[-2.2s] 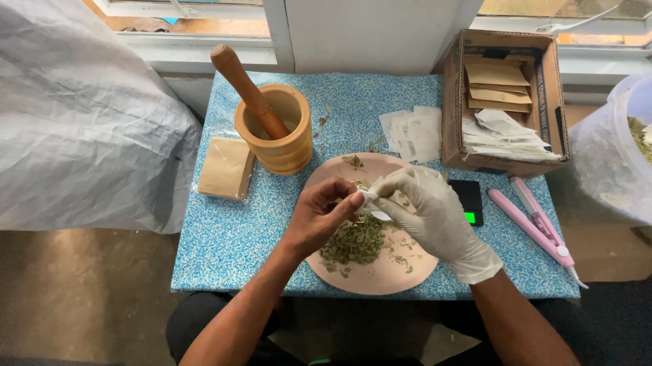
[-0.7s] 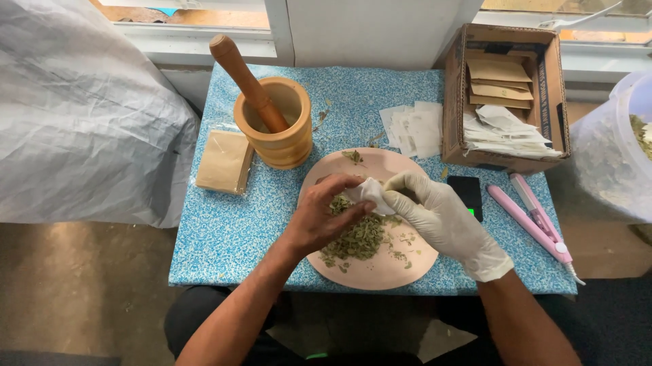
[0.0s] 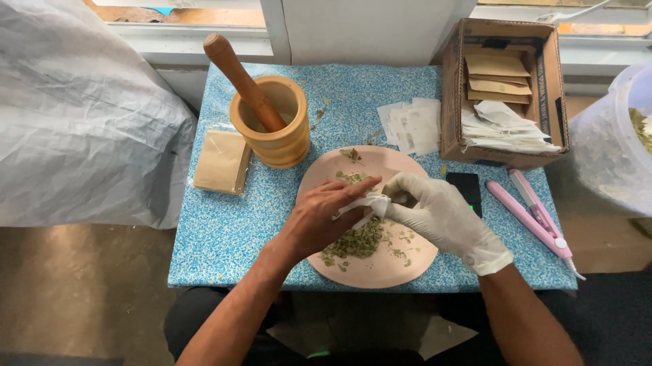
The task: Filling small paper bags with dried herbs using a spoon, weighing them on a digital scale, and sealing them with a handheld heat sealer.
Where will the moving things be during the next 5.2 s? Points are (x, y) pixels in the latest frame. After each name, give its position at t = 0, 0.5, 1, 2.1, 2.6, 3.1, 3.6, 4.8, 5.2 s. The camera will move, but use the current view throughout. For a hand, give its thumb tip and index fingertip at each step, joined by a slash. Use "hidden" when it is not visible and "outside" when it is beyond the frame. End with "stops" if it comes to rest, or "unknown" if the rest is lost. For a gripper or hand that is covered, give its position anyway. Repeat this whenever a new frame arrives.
small white paper tea bag: (367, 207) (365, 196) (366, 192) (371, 187) (370, 184) (378, 183) (383, 185) (378, 193) (375, 202)
left hand: (364, 207)/(373, 178) (358, 196)/(356, 187) (355, 187)/(366, 173) (364, 197)/(362, 164) (364, 197)/(360, 163) (369, 195)/(372, 192) (379, 210)/(372, 187) (375, 204)/(363, 197) (378, 213)/(364, 208)
right hand: (374, 209)/(380, 202) (398, 175)/(382, 175) (397, 201)/(381, 173) (384, 187)/(384, 166) (389, 182)/(387, 179) (396, 177)/(394, 176) (394, 174)/(393, 173) (385, 188)/(381, 167) (385, 201)/(383, 182)

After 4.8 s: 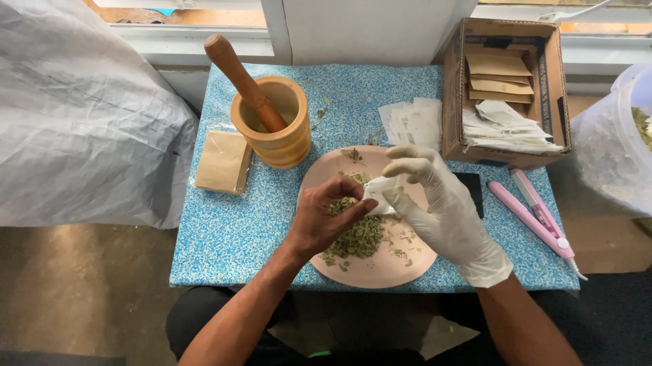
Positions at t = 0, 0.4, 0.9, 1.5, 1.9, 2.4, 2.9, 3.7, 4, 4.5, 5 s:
small white paper tea bag: (379, 193) (376, 202) (372, 214) (372, 210) (371, 209) (371, 208) (372, 200) (374, 198) (367, 191) (364, 204) (366, 190)
left hand: (376, 203)/(364, 197) (378, 213)/(364, 208) (373, 224)/(361, 217) (371, 225)/(361, 215) (370, 224)/(360, 215) (371, 221)/(362, 207) (365, 201)/(365, 193) (364, 201)/(367, 171) (363, 200)/(361, 190) (365, 213)/(356, 204) (358, 204)/(352, 193)
right hand: (385, 188)/(382, 167) (386, 201)/(384, 182) (380, 222)/(382, 211) (379, 214)/(371, 207) (373, 215)/(375, 206) (381, 206)/(377, 201) (385, 202)/(384, 194) (380, 195)/(373, 182) (393, 183)/(387, 169) (367, 214)/(364, 191) (390, 186)/(386, 162)

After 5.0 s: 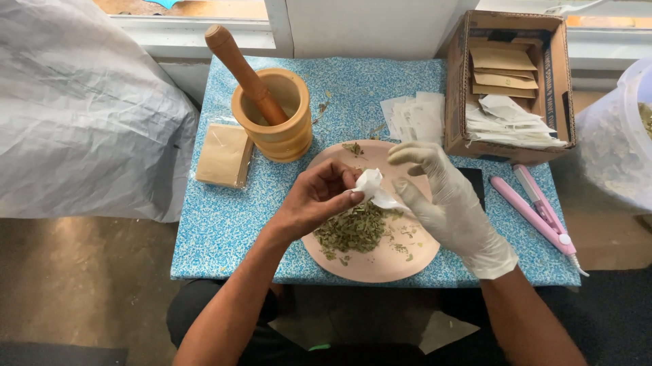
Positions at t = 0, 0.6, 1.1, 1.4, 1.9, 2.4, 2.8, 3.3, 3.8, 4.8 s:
small white paper tea bag: (368, 185) (372, 178) (365, 182) (369, 186) (362, 195) (322, 171) (322, 179) (324, 180) (327, 184) (355, 203)
white plastic spoon: (397, 205) (397, 205) hidden hidden hidden (391, 203) (391, 201) (406, 253) (388, 237) (415, 196)
left hand: (360, 199)/(354, 188) (367, 193)/(362, 154) (368, 192)/(369, 157) (367, 194)/(371, 157) (375, 212)/(378, 163) (332, 186)/(338, 139) (325, 189)/(335, 153) (327, 192)/(333, 159) (326, 194)/(339, 163) (358, 216)/(364, 188)
right hand: (393, 181)/(388, 157) (390, 183)/(390, 152) (369, 198)/(367, 169) (380, 200)/(375, 175) (381, 199)/(383, 186) (404, 213)/(409, 196) (411, 205)/(404, 198) (426, 255)/(417, 245) (407, 234)/(401, 233) (440, 206)/(428, 189)

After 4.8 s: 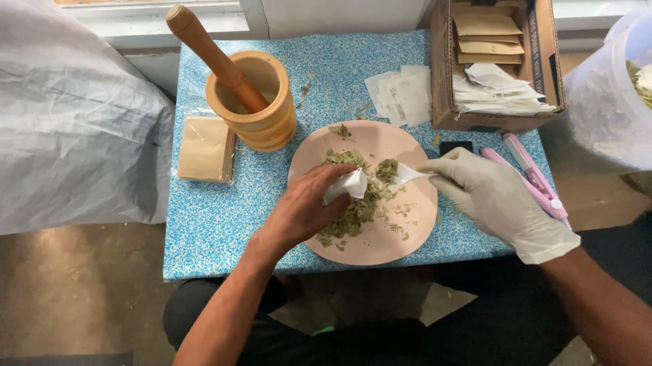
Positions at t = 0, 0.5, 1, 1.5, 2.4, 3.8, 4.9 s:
small white paper tea bag: (346, 186) (352, 188) (359, 195) (362, 193) (357, 189) (342, 173) (352, 180)
white plastic spoon: (406, 174) (397, 180) (391, 185) (391, 181) (383, 165) (400, 183) (388, 163)
left hand: (350, 199)/(354, 170) (358, 205)/(357, 171) (361, 211)/(365, 171) (364, 208)/(363, 174) (370, 205)/(358, 175) (353, 189)/(343, 156) (361, 196)/(348, 169)
right hand: (433, 182)/(419, 166) (421, 184)/(403, 174) (430, 186)/(414, 182) (441, 174)/(427, 182) (452, 136)/(403, 139) (422, 187)/(412, 177) (446, 151)/(401, 145)

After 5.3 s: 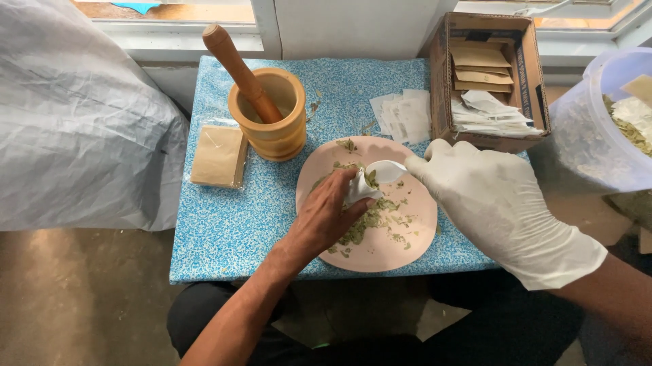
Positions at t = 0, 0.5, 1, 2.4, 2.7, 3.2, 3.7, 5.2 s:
small white paper tea bag: (362, 188) (359, 181) (361, 180) (365, 171) (370, 173) (367, 176) (370, 177) (443, 163)
white plastic spoon: (395, 171) (416, 151) (401, 188) hidden hidden hidden hidden (399, 196)
left hand: (371, 204)/(358, 177) (367, 198)/(355, 169) (366, 192)/(355, 171) (353, 172)/(355, 166) (359, 179)/(362, 172) (360, 174)/(358, 153) (370, 193)/(363, 162) (314, 184)/(313, 139)
right hand: (455, 159)/(394, 143) (436, 160)/(436, 144) (417, 196)/(419, 189) (379, 167)/(375, 160) (385, 168)/(383, 162) (383, 172)/(381, 164) (382, 174)/(381, 169) (445, 162)/(453, 155)

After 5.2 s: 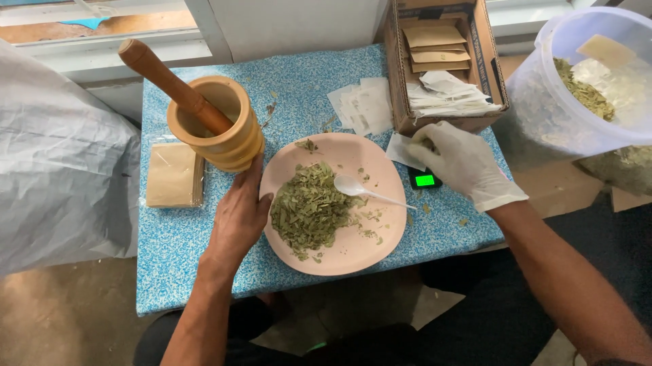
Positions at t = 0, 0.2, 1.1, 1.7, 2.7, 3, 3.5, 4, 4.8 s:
small white paper tea bag: (405, 151) (412, 153) (412, 153) (412, 153) (401, 148) (408, 136) (337, 171) (332, 165) (335, 185)
left hand: (271, 193)/(263, 146) (267, 198)/(262, 164) (266, 197)/(262, 167) (254, 164)/(274, 143) (252, 163)/(274, 148) (271, 166)/(290, 148) (316, 185)/(322, 163) (324, 188)/(309, 148) (327, 188)/(328, 175)
right hand: (406, 151)/(414, 143) (429, 138)/(423, 134) (449, 151)/(433, 139) (498, 77)/(474, 61) (407, 161)/(412, 145) (419, 128)/(422, 120) (346, 176)/(350, 163) (334, 188)/(336, 179) (345, 185)/(346, 182)

